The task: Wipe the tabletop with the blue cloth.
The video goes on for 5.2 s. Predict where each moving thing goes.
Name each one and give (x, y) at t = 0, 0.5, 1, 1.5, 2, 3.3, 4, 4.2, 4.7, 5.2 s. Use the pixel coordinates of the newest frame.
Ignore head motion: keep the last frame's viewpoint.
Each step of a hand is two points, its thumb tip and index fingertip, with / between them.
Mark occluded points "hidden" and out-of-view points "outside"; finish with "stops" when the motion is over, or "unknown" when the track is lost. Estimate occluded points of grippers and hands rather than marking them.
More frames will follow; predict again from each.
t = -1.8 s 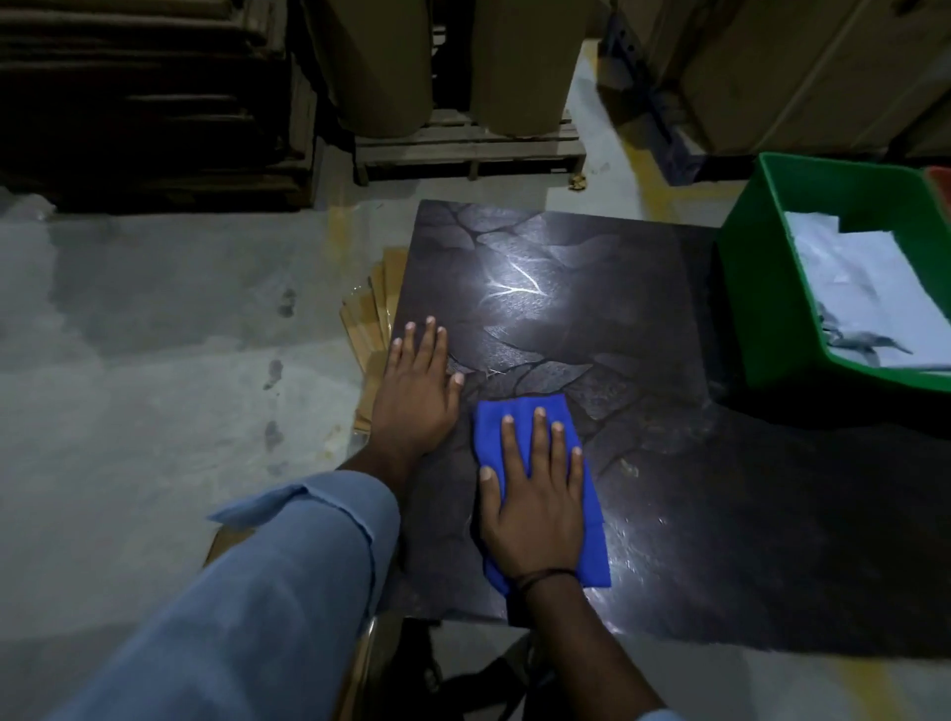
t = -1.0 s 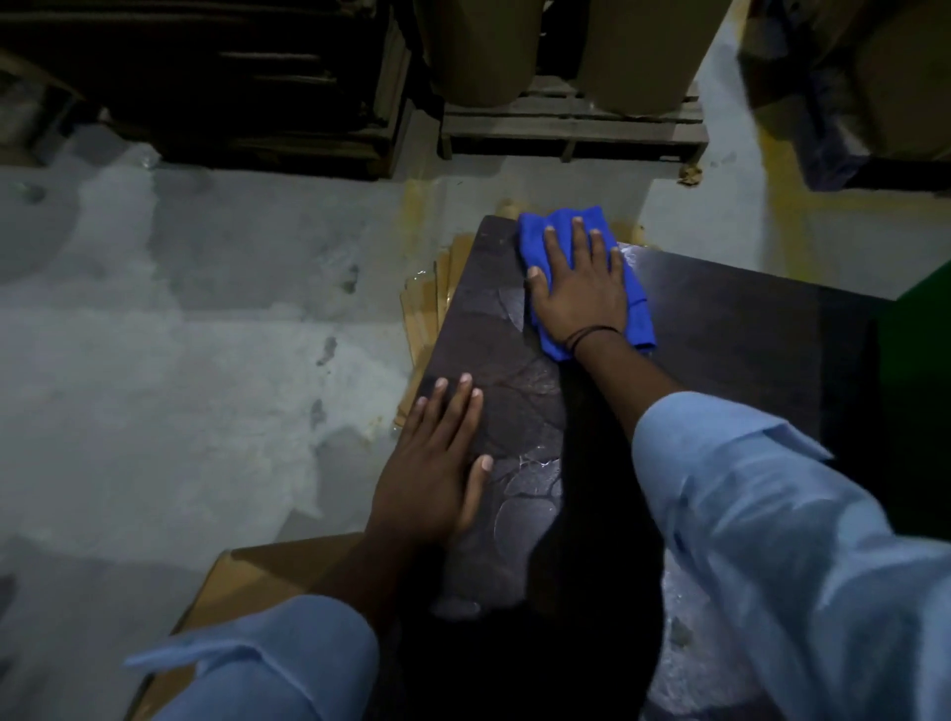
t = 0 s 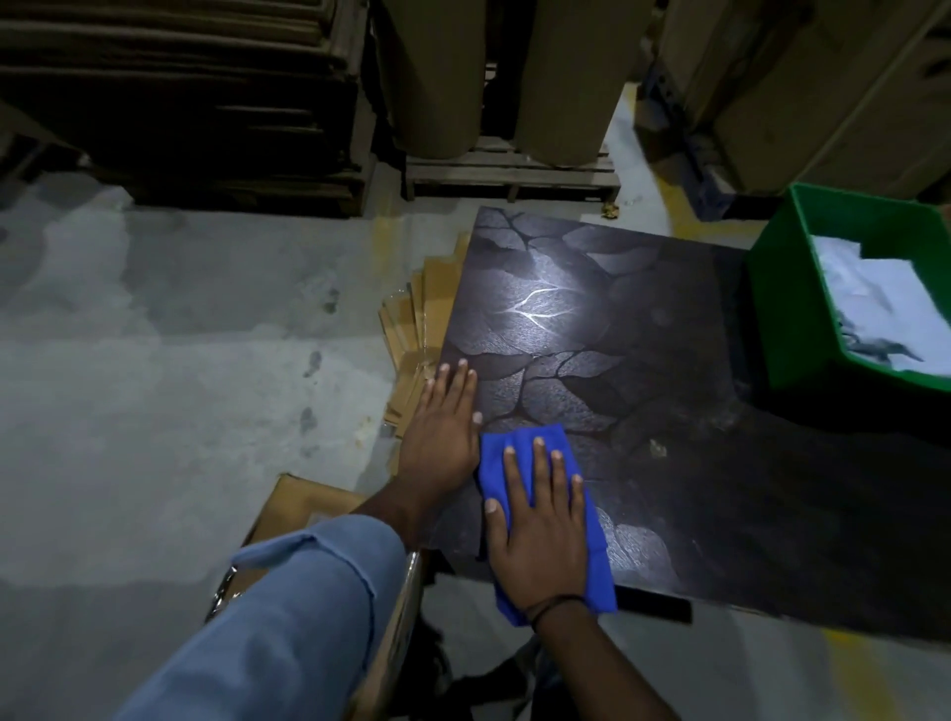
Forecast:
blue cloth: (545, 520) (563, 382) (549, 245) (503, 240) (525, 335) (533, 336) (515, 383) (529, 431) (541, 407) (491, 493)
left hand: (475, 414)/(469, 371) (496, 380)/(481, 339) (507, 343)/(488, 300) (504, 347)/(487, 304) (490, 419)/(473, 377) (479, 466)/(460, 414) (480, 468)/(460, 416) (479, 470)/(460, 420) (481, 470)/(460, 419) (373, 517)/(356, 475)
right hand: (499, 501)/(520, 449) (525, 373)/(543, 339) (511, 246)/(519, 221) (470, 250)/(465, 228) (487, 347)/(486, 313) (497, 337)/(501, 303) (479, 392)/(479, 350) (494, 436)/(494, 390) (505, 396)/(519, 359) (442, 496)/(447, 440)

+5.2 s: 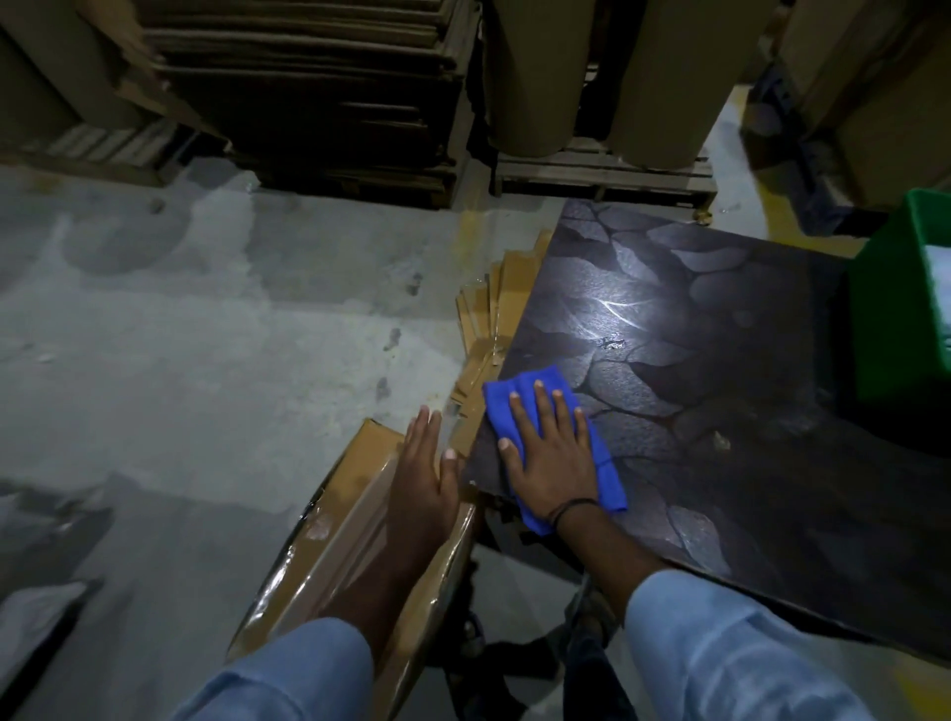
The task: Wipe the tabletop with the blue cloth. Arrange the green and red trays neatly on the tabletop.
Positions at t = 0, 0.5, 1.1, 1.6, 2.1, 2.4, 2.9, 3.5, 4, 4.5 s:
blue cloth: (551, 447) (550, 445) (436, 479) (412, 508) (426, 487) (392, 512) stops
green tray with white packets: (906, 305) (906, 305) (906, 305) (906, 305) (906, 305) (906, 305) (906, 305) (906, 305) (901, 325) (839, 319)
left hand: (445, 453)/(433, 417) (458, 487)/(457, 436) (368, 591)/(349, 556) (353, 626)/(333, 585) (369, 560)/(359, 533) (446, 492)/(432, 444) (658, 425)/(646, 370) outside outside (894, 315)/(904, 274)
right hand: (505, 449)/(514, 401) (511, 542)/(541, 486) (406, 557)/(387, 529) (400, 565)/(365, 520) (403, 533)/(380, 478) (496, 472)/(481, 417) (745, 413)/(757, 361) outside outside outside

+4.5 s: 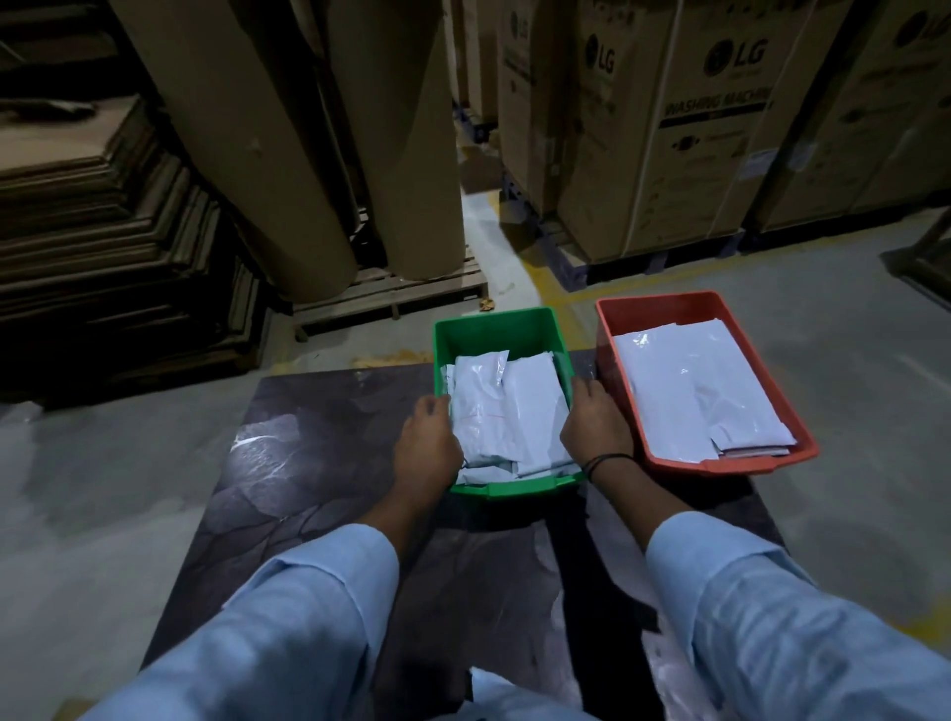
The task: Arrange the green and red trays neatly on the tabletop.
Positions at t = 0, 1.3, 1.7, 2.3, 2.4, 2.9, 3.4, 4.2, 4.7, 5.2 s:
green tray with white packets: (505, 406) (283, 423) (285, 420) (275, 421) (272, 421) (272, 415) (273, 414) (258, 417) stops
red tray with white packets: (698, 387) (698, 387) (698, 387) (698, 387) (698, 387) (698, 387) (698, 387) (698, 387) (698, 387) (663, 383)
left hand: (439, 441)/(446, 401) (171, 469)/(187, 428) (169, 468)/(183, 427) (144, 483)/(161, 449) (141, 487)/(160, 456) (138, 490)/(156, 463) (142, 488)/(161, 456) (295, 451)/(313, 422) (531, 433)/(541, 405) (666, 415)/(654, 383)
right hand: (584, 428)/(579, 399) (306, 447)/(305, 413) (302, 444)/(299, 418) (287, 481)/(303, 452) (273, 489)/(298, 456) (289, 461)/(296, 440) (298, 465)/(298, 450) (367, 456)/(376, 430) (621, 431)/(625, 407) (780, 428)/(772, 407)

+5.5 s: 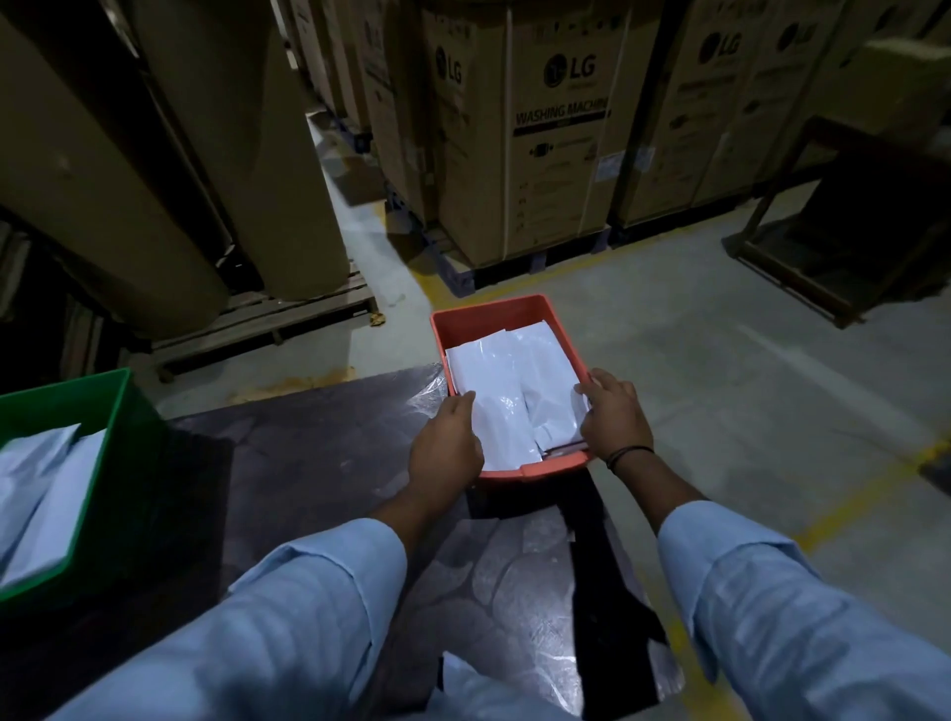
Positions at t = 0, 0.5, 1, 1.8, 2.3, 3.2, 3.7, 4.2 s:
green tray with white packets: (62, 491) (62, 491) (62, 491) (47, 487) (51, 485) (44, 486) stops
red tray with white packets: (511, 389) (433, 399) (298, 441) (262, 446) (248, 440) (246, 429) stops
left hand: (478, 431)/(469, 393) (366, 456)/(368, 411) (155, 541)/(169, 485) (39, 561)/outside (30, 565)/outside (12, 567)/outside (20, 559)/outside (15, 563)/outside
right hand: (602, 418)/(581, 394) (508, 424)/(488, 410) (331, 475)/(319, 467) (113, 598)/(126, 572) (87, 590)/(100, 566) (82, 579)/(97, 556) (78, 584)/(94, 562) (74, 584)/(92, 563)

